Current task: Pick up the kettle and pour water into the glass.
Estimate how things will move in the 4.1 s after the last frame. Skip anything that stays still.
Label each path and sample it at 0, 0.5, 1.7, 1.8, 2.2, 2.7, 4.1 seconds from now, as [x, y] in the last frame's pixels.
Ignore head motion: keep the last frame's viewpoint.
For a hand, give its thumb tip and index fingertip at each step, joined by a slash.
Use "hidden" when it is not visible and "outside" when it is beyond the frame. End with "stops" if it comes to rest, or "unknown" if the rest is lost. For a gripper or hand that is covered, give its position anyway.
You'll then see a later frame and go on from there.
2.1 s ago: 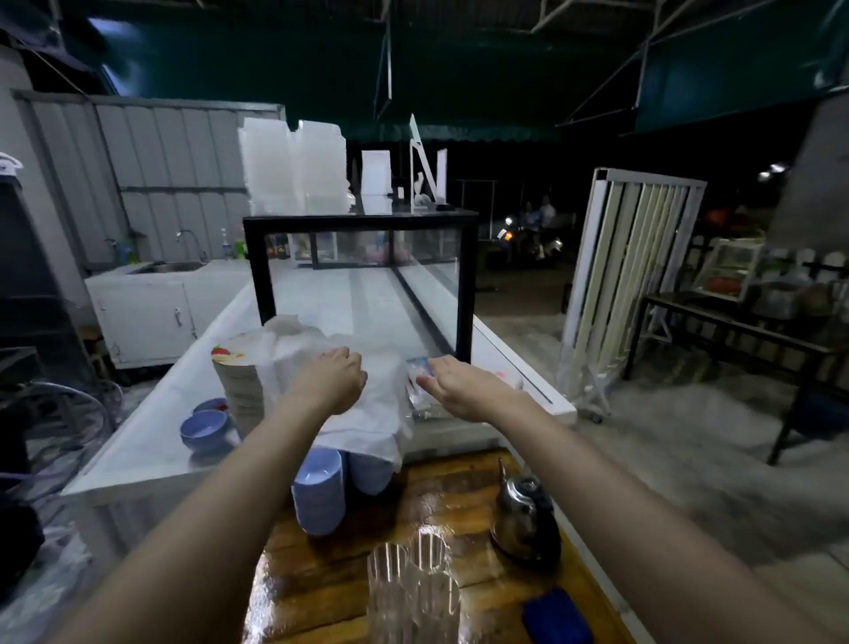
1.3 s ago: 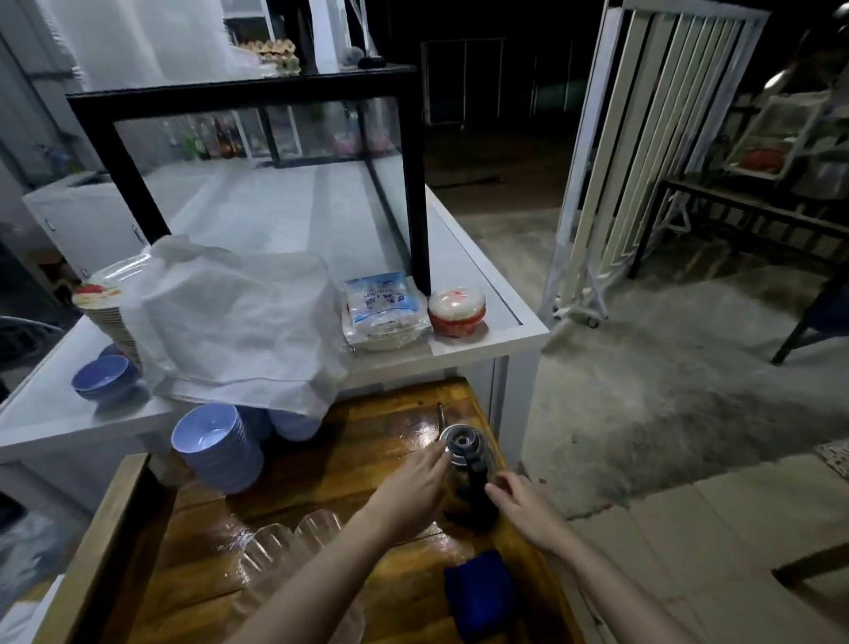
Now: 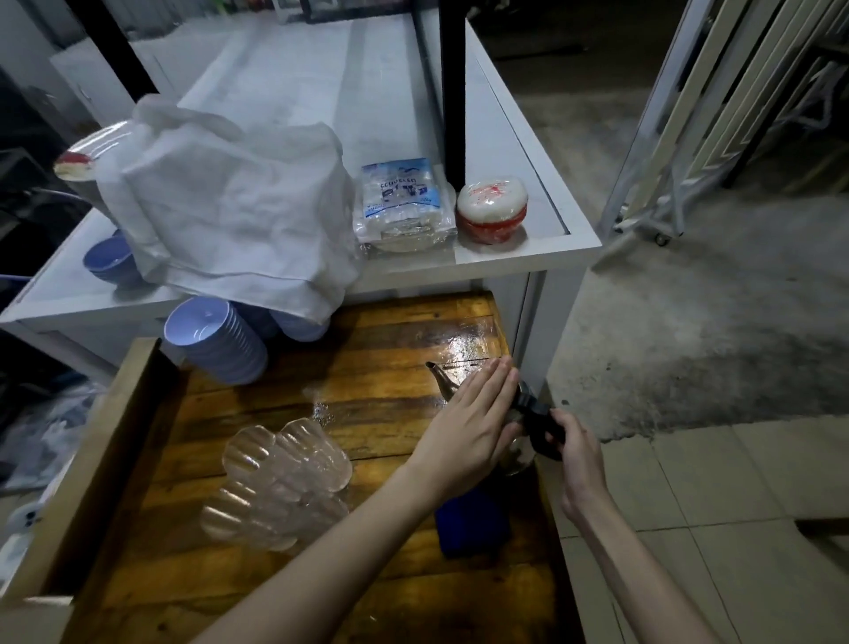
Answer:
steel kettle with black handle: [511, 428] [460, 507] [407, 578] [408, 577] [412, 564] [411, 559] [417, 564]
left hand: [518, 423]/[510, 367] [441, 514]/[435, 436] [339, 596]/[341, 506] [342, 593]/[340, 504] [341, 582]/[335, 495] [341, 572]/[332, 489] [345, 572]/[338, 487]
right hand: [552, 411]/[536, 419] [501, 467]/[479, 484] [424, 531]/[408, 557] [425, 529]/[407, 557] [423, 513]/[415, 542] [416, 503]/[399, 536] [408, 512]/[412, 541]

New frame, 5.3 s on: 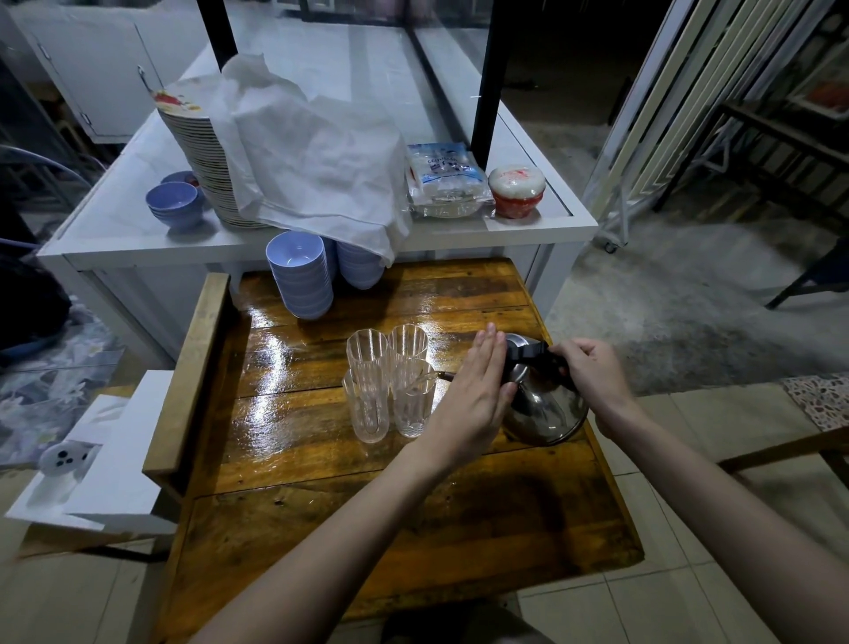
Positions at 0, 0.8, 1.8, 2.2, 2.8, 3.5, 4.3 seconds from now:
steel kettle with black handle: [539, 394] [533, 397] [490, 366] stops
left hand: [513, 379]/[499, 329] [513, 376]/[504, 325] [462, 358]/[441, 308] stops
right hand: [550, 343]/[542, 366] [557, 348]/[551, 371] [495, 305]/[495, 335] stops

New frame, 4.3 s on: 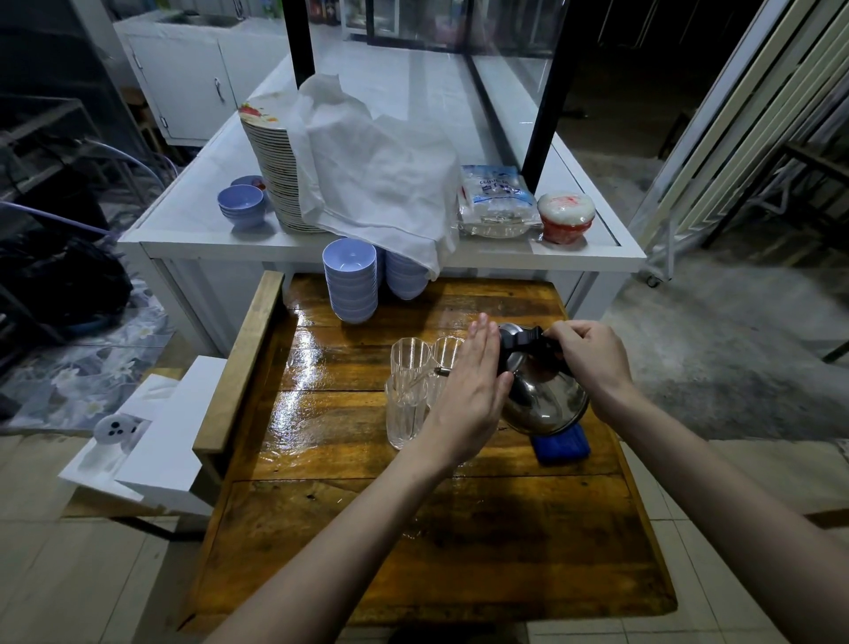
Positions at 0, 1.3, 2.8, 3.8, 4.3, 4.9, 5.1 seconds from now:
steel kettle with black handle: [540, 384] [570, 362] [559, 346] stops
left hand: [510, 370]/[492, 320] [547, 339]/[536, 297] [530, 332]/[511, 295] [526, 329]/[507, 293] [525, 327]/[505, 291] [530, 327]/[511, 289] [534, 321]/[518, 283]
right hand: [546, 325]/[543, 354] [589, 311]/[583, 328] [560, 293]/[553, 317] [555, 291]/[551, 315] [555, 287]/[552, 312] [561, 287]/[558, 315] [570, 292]/[564, 318]

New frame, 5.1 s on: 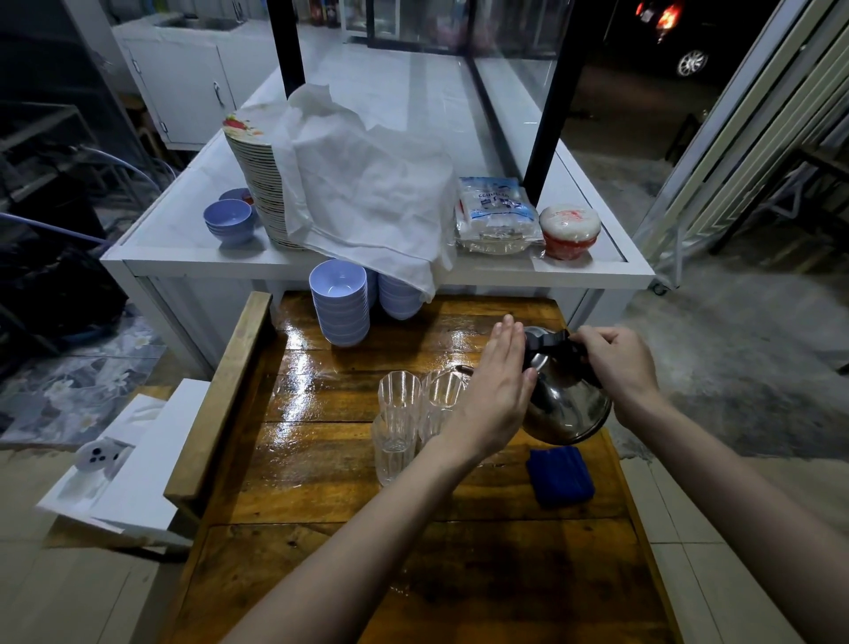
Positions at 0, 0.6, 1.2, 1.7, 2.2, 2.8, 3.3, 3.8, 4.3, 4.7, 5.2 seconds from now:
steel kettle with black handle: [561, 389] [528, 375] [522, 369] [519, 365] [519, 357] [516, 353] [515, 353] [508, 347] [503, 349] stops
left hand: [532, 366]/[515, 321] [494, 360]/[474, 315] [485, 364]/[462, 322] [480, 358]/[457, 315] [478, 354]/[454, 313] [473, 354]/[448, 311] [472, 355]/[448, 311] [465, 353]/[440, 310] [462, 355]/[433, 311] stops
right hand: [572, 331]/[566, 359] [532, 312]/[531, 344] [515, 310]/[513, 335] [510, 303]/[506, 328] [505, 296]/[503, 317] [496, 291]/[503, 318] [495, 290]/[498, 315] [486, 287]/[489, 309] [481, 288]/[487, 312] [478, 290]/[481, 314] [473, 286]/[476, 303]

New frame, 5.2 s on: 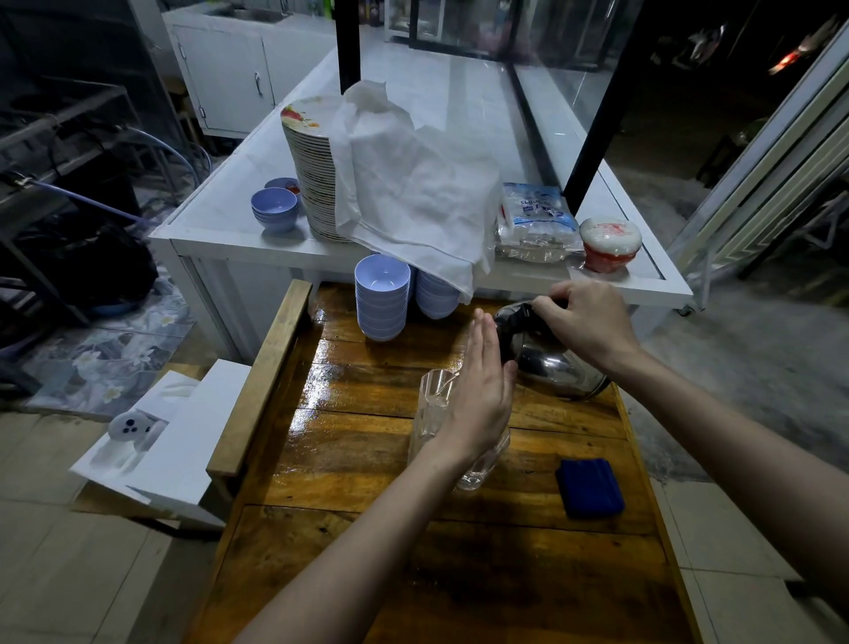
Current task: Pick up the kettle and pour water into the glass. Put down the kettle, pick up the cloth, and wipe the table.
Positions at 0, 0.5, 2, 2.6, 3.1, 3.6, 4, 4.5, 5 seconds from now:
steel kettle with black handle: [553, 355] [557, 361] [582, 403] [566, 395] stops
folded blue cloth: [589, 487] [589, 487] [589, 487] [580, 489] [557, 556] [553, 532] [493, 530] [495, 604] [480, 549]
left hand: [514, 359]/[487, 314] [524, 352]/[504, 308] [605, 389]/[598, 356] [504, 580]/[487, 530] [315, 593]/[290, 553] [284, 569]/[258, 533] stops
right hand: [534, 291]/[533, 307] [558, 303]/[559, 329] [624, 388]/[610, 397] [557, 506]/[572, 464] [536, 574]/[555, 526] [531, 524]/[566, 500] [473, 526]/[505, 497] [489, 619]/[503, 562] [459, 552]/[484, 507]

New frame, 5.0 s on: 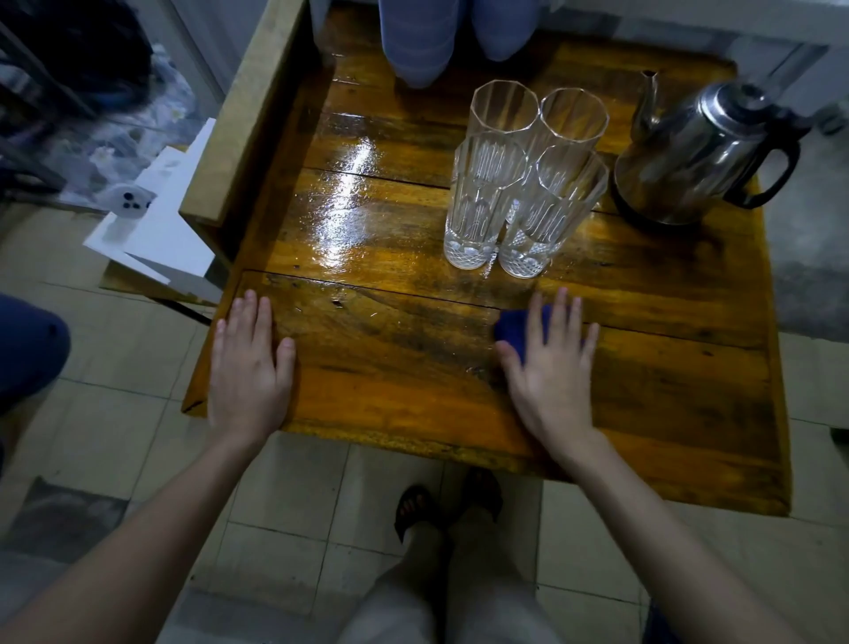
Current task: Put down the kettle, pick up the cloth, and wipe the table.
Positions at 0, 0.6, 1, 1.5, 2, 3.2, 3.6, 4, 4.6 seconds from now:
folded blue cloth: [529, 339] [588, 371] [417, 339] [434, 374] [338, 314] [349, 359] [553, 341] [385, 369] [609, 334]
left hand: [287, 335]/[259, 298] [292, 335]/[273, 290] [294, 331]/[279, 282] [292, 329]/[279, 282] [281, 326]/[278, 284] [279, 326]/[279, 283] [280, 325]/[279, 284] [286, 326]/[283, 285] [312, 323]/[299, 286]
right hand: [502, 339]/[539, 296] [573, 379]/[598, 334] [399, 357]/[429, 305] [446, 405]/[449, 348] [320, 347]/[339, 289] [332, 395]/[320, 345] [537, 345]/[549, 313] [345, 390]/[354, 337] [574, 328]/[600, 299]

